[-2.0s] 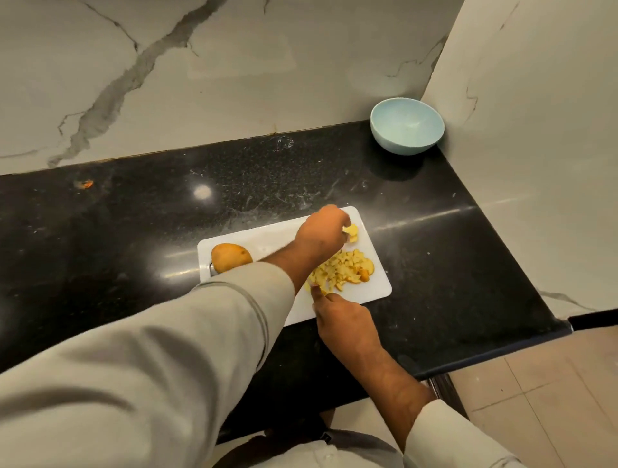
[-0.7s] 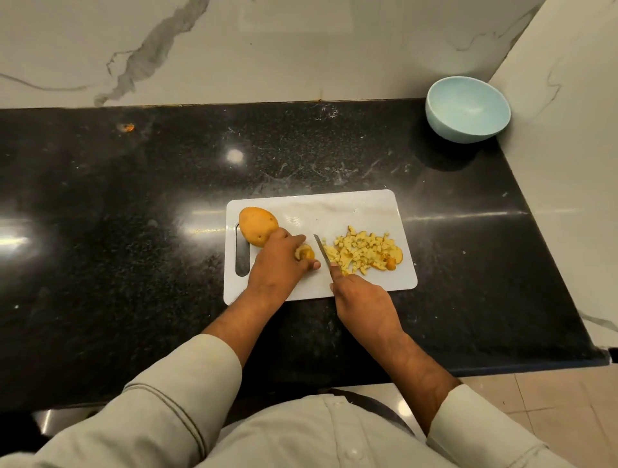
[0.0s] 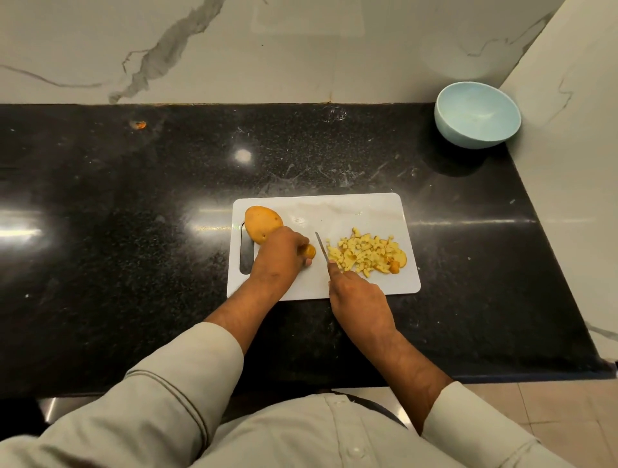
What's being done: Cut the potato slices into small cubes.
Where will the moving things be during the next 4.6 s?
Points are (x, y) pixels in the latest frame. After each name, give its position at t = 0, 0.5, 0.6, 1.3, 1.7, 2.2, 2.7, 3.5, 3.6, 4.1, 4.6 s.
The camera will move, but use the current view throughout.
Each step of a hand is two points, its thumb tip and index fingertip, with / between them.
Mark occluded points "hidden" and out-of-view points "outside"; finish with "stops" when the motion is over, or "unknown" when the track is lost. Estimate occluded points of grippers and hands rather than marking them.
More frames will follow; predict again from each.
small kitchen knife: (324, 252) (313, 256) (312, 257) (313, 266) (316, 252) (309, 246) (310, 258) (307, 247) (305, 244) (310, 268) (305, 252)
left hand: (306, 255)/(304, 236) (303, 253)/(303, 254) (305, 254)/(302, 252) (299, 250)/(300, 258) (299, 252)/(303, 251) (299, 253)/(302, 258) (300, 253)/(303, 255) (297, 251)/(299, 258) (299, 250)/(299, 258) (300, 253)/(301, 250) (298, 253)/(299, 255)
right hand: (331, 279)/(331, 251) (312, 279)/(319, 253) (311, 280)/(319, 253) (312, 295)/(318, 263) (315, 283)/(323, 253) (312, 274)/(316, 243) (312, 288)/(315, 255) (309, 277)/(312, 242) (308, 271)/(312, 240) (313, 300)/(316, 269) (308, 281)/(310, 248)

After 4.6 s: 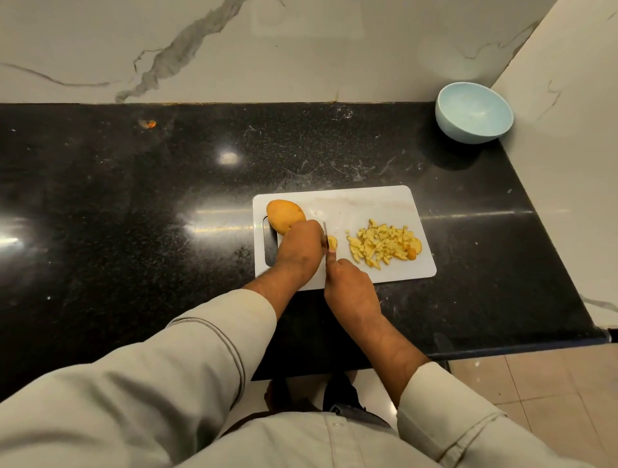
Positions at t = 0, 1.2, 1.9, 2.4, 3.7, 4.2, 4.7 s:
small kitchen knife: (328, 243) (345, 255) (363, 250) (363, 243) (343, 249) (340, 248) (336, 243)
left hand: (321, 244)/(321, 247) (336, 246)/(324, 230) (328, 252)/(340, 231) (330, 245)/(326, 245) (333, 247)/(330, 238) (332, 247)/(330, 246) (331, 242)/(329, 241)
right hand: (333, 271)/(332, 239) (351, 284)/(353, 254) (368, 282)/(370, 251) (368, 270)/(369, 243) (347, 277)/(350, 254) (345, 276)/(348, 250) (344, 270)/(343, 242)

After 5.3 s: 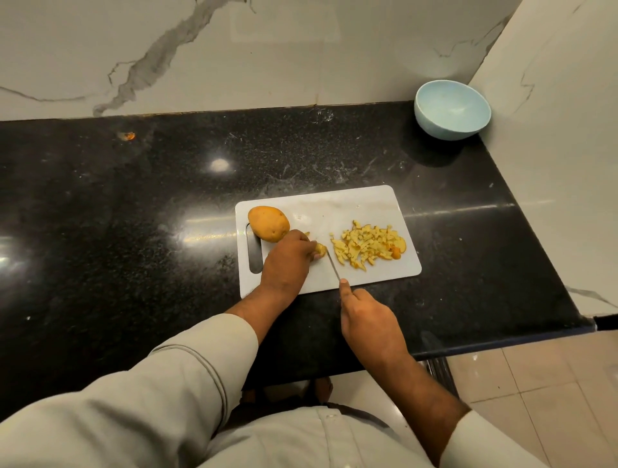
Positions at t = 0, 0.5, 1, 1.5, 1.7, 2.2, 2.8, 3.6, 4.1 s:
small kitchen knife: (334, 267) (319, 252) (319, 245) (318, 247) (314, 243) (328, 262) (315, 250) (324, 268) (315, 257)
right hand: (342, 300)/(342, 270) (329, 287)/(328, 255) (330, 276)/(327, 244) (327, 277)/(323, 245) (327, 275)/(320, 244) (340, 295)/(336, 263) (323, 283)/(322, 251) (339, 303)/(330, 267) (328, 289)/(324, 256)

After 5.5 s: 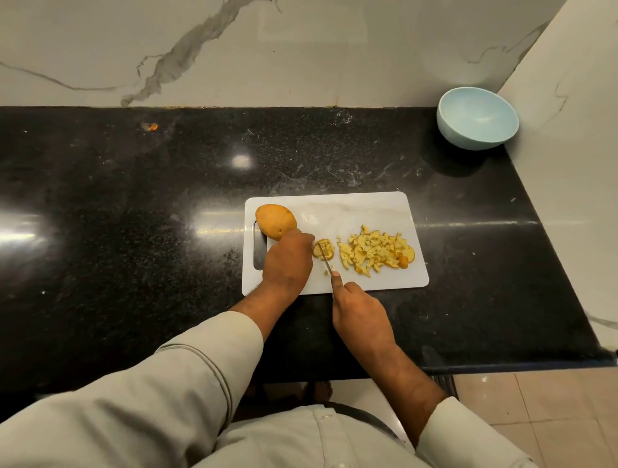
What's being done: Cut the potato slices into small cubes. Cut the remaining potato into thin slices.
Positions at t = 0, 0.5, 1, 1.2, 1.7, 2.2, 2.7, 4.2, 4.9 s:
small kitchen knife: (326, 262) (330, 260) (323, 256) (338, 249) (329, 252) (329, 259) (325, 254) (353, 242) (352, 253)
stack of potato slices: (323, 250) (327, 249) (328, 249) (336, 245) (335, 246) (335, 246) (335, 246) hidden hidden
whole potato: (275, 221) (275, 221) (275, 221) (275, 221) (275, 221) (275, 221) (275, 221) (282, 218) (299, 234)
left hand: (306, 241)/(312, 242) (309, 232)/(314, 240) (297, 243)/(293, 254) (311, 243)/(306, 254) (317, 245)/(318, 249) (321, 243)/(321, 247) (315, 244)/(317, 251) (291, 238)/(296, 205) (303, 255)/(310, 212)
right hand: (335, 292)/(335, 262) (337, 295)/(337, 265) (331, 283)/(332, 256) (343, 277)/(345, 251) (334, 282)/(336, 256) (335, 287)/(335, 257) (330, 282)/(332, 255) (361, 269)/(364, 243) (360, 290)/(364, 263)

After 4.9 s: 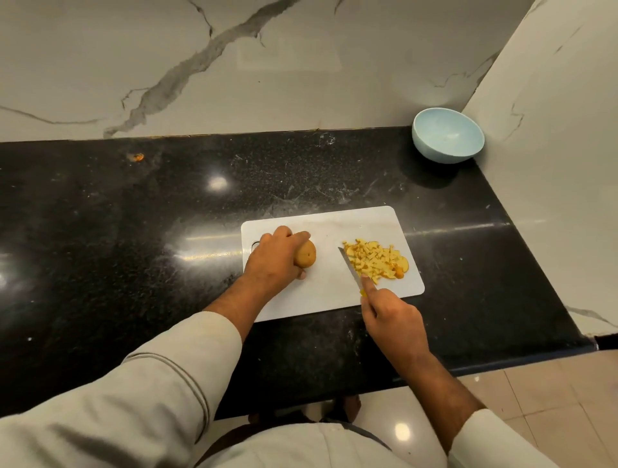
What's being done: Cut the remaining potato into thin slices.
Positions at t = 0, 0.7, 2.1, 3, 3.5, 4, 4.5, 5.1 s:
small kitchen knife: (351, 267) (318, 248) (323, 261) (336, 280) (318, 258) (318, 258) (316, 259) (323, 280)
whole potato: (297, 253) (309, 254) stops
left hand: (304, 273)/(306, 231) (314, 270)/(311, 253) (310, 271)/(310, 256) (309, 273)/(311, 250) (310, 271)/(307, 249) (308, 269)/(308, 248) (306, 268)/(306, 251) (316, 275)/(307, 244)
right hand: (363, 302)/(364, 275) (326, 270)/(326, 274) (331, 286)/(327, 291) (343, 303)/(345, 299) (325, 280)/(323, 280) (326, 282)/(322, 288) (319, 276)/(318, 278) (333, 302)/(332, 304)

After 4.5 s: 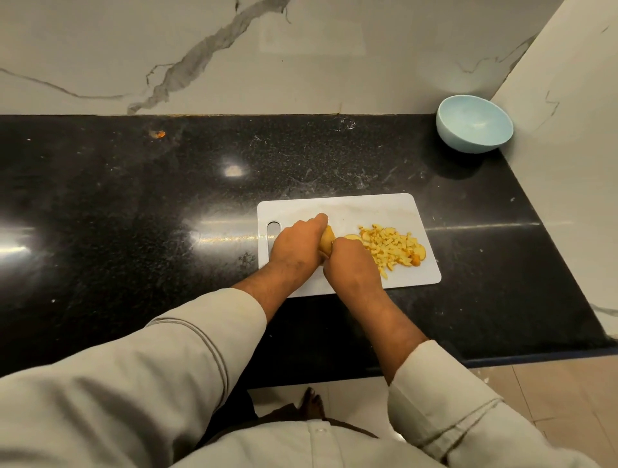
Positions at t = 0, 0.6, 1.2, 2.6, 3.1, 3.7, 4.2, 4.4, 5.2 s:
small kitchen knife: (330, 242) (336, 264) (333, 245) (325, 234) (331, 259) (344, 266) (326, 240) stops
left hand: (320, 250)/(321, 234) (329, 259)/(322, 227) (321, 255)/(320, 219) (317, 250)/(322, 223) (322, 249)/(322, 223) (323, 253)/(317, 227) (320, 249)/(314, 237) (317, 244)/(314, 233) (314, 241)/(315, 232)
right hand: (333, 260)/(332, 261) (345, 287)/(344, 288) (340, 268)/(342, 268) (333, 259)/(331, 263) (339, 275)/(336, 281) (352, 290)/(353, 288) (332, 262)/(330, 259) (331, 260)/(327, 260) (322, 252)/(331, 250)

